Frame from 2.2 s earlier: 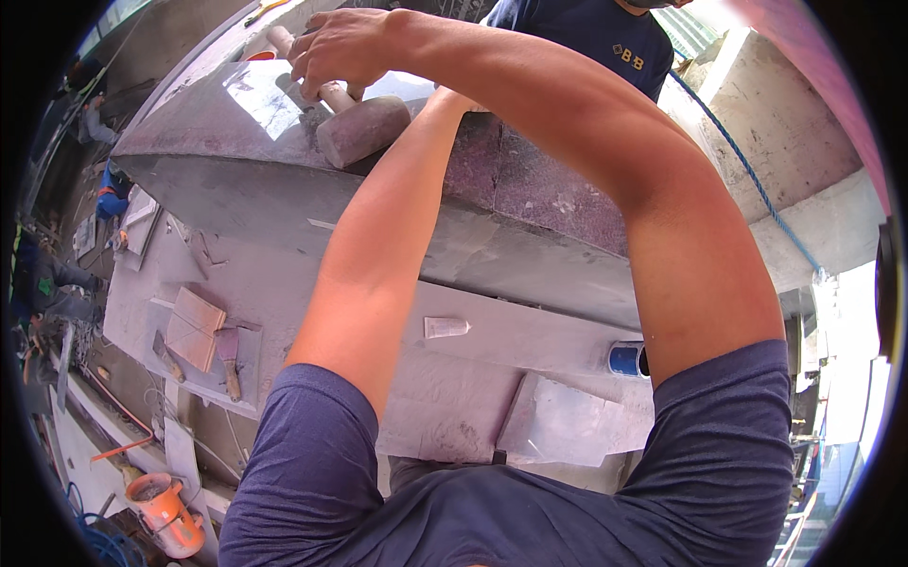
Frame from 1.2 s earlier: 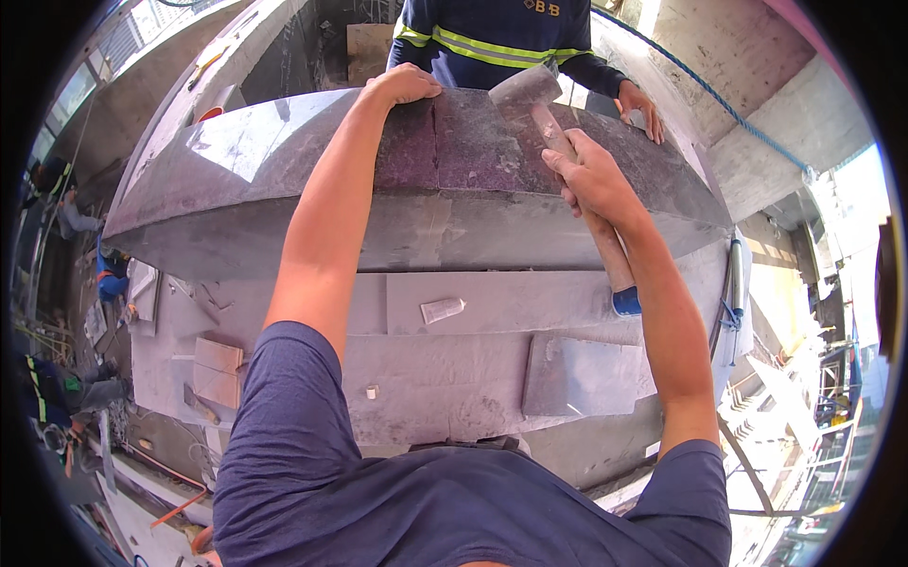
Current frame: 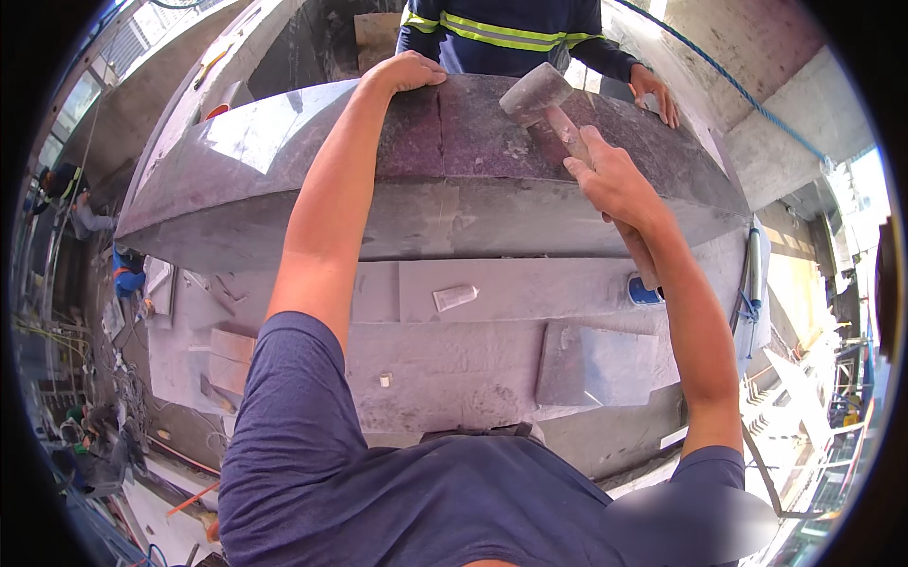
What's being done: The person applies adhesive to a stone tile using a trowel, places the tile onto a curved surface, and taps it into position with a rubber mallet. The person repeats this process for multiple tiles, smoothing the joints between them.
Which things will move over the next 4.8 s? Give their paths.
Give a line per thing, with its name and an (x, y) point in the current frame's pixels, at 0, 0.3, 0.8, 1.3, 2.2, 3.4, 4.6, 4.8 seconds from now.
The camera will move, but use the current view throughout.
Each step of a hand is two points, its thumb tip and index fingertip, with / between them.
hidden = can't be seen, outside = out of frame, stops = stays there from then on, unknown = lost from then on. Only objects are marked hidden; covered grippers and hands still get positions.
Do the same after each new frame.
rubber mallet with wooden handle: (576, 146) (597, 120) (582, 151) (584, 157) (646, 205) (690, 370) (684, 330) (693, 330)
left hand: (441, 78)/(443, 73) (442, 77)/(445, 73) (415, 71)/(425, 53) (373, 144)/(437, 128) (516, 85)/(508, 67) (496, 89)/(499, 69) (431, 477)/(420, 472) (321, 446)/(312, 443)
right hand: (569, 158)/(578, 145) (582, 136)/(594, 121) (572, 164)/(582, 138) (569, 165)/(578, 137) (617, 193)/(619, 196) (677, 370)/(675, 380) (684, 315)/(685, 319) (643, 303)/(639, 298)

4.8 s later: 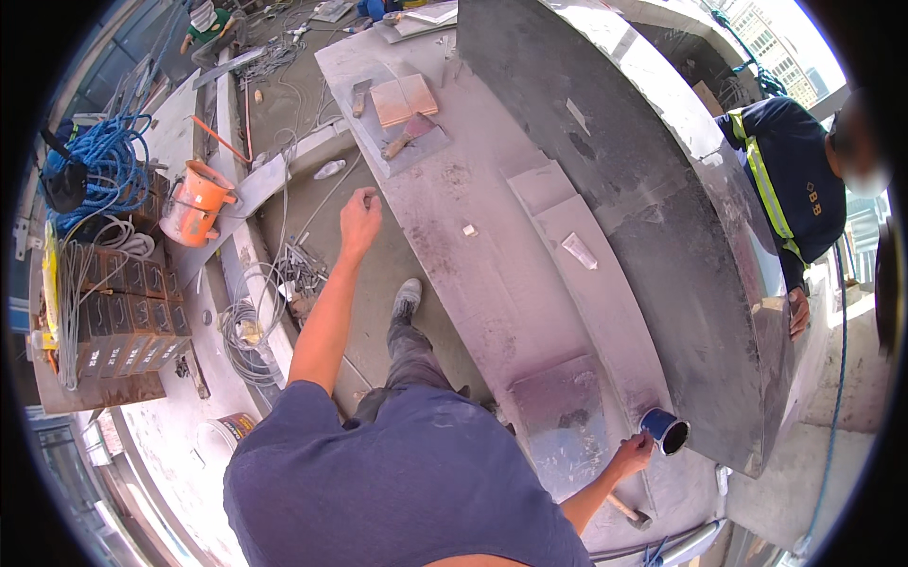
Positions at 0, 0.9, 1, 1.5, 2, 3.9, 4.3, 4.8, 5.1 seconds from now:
dark-handled putty knife: (360, 96) (472, 162) (524, 220) (737, 416) (739, 395) (553, 208) (579, 255) (638, 410) (648, 452)
wide putty knife with wooden handle: (407, 136) (407, 136) (407, 136) (407, 136) (407, 136) (404, 139) (516, 239) (586, 345) (601, 397)
left hand: (376, 198)/(372, 190) (448, 197)/(450, 183) (489, 248)/(498, 226) (511, 336)/(517, 333) (520, 336)/(523, 333) (395, 154)/(389, 145) (489, 233)/(501, 234) (559, 341)/(569, 335) (573, 384)/(578, 379)
right hand: (640, 437)/(640, 432) (465, 212)/(483, 208) (495, 228)/(512, 226) (723, 419)/(723, 418) (728, 399)/(729, 397) (541, 232)/(545, 225) (559, 282)/(574, 264) (609, 413)/(628, 397) (622, 449)/(640, 436)

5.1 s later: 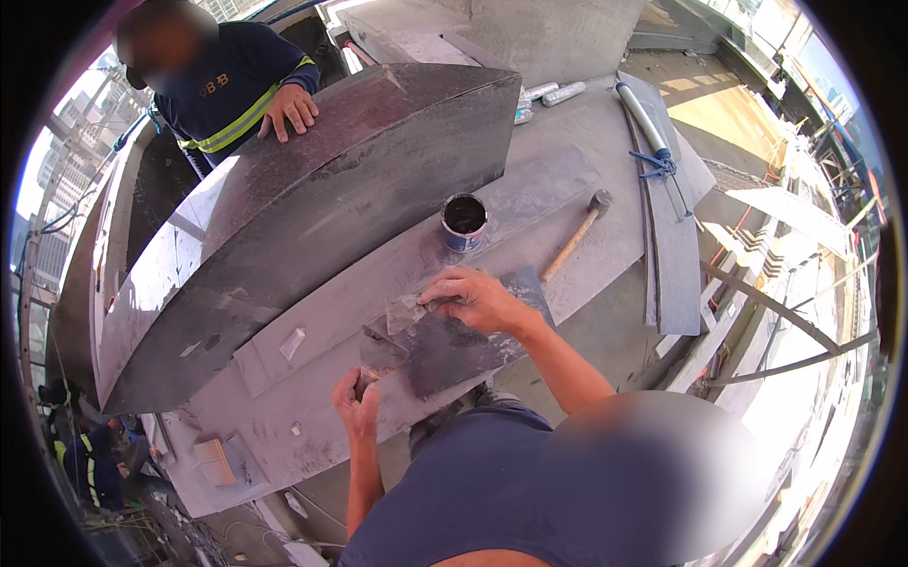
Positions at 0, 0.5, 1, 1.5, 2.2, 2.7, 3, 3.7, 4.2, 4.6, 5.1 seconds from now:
dark-handled putty knife: (423, 308) (445, 295) (402, 114) (379, 104) (384, 100) (387, 100) (392, 99) (386, 101) (276, 186) (199, 258) (211, 249)
wide putty knife with wooden handle: (373, 364) (222, 245) (218, 163) (219, 160) (223, 155) (225, 155) (226, 153) (221, 155) (179, 346) (277, 403) (247, 394)
left hand: (370, 386)/(368, 377) (237, 259)/(230, 258) (228, 170)/(216, 182) (232, 171)/(221, 184) (237, 164)/(225, 177) (238, 164)/(226, 176) (238, 164)/(227, 175) (231, 165)/(219, 177) (200, 340)/(210, 343) (306, 404)/(310, 406) (278, 396)/(282, 400)
right hand: (447, 312)/(426, 298) (457, 308)/(454, 287) (395, 132)/(414, 122) (380, 127)/(403, 108) (382, 122)/(407, 103) (383, 124)/(410, 103) (382, 125)/(409, 104) (381, 124)/(407, 103) (288, 191)/(286, 173) (210, 255)/(199, 245) (217, 253)/(206, 246)

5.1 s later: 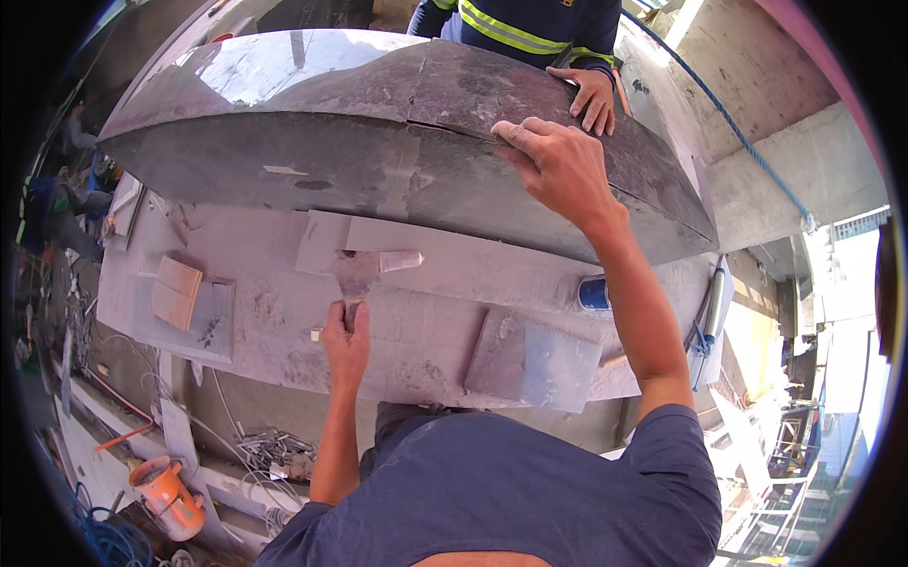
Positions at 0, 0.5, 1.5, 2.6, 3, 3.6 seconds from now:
dark-handled putty knife: (502, 139) (556, 148) (532, 192) (648, 197) (645, 198) (688, 233)
wide putty knife with wooden handle: (353, 289) (419, 262) (424, 279) (481, 306) (471, 318) (528, 299)
left hand: (363, 307)/(358, 311) (407, 276)/(415, 279) (414, 287)/(419, 299) (476, 319)/(479, 326) (470, 329)/(474, 335) (524, 311)/(523, 319)
right hand: (505, 150)/(498, 128) (562, 166)/(556, 151) (542, 200)/(545, 185) (648, 202)/(646, 187) (646, 202)/(643, 188) (690, 250)/(691, 235)

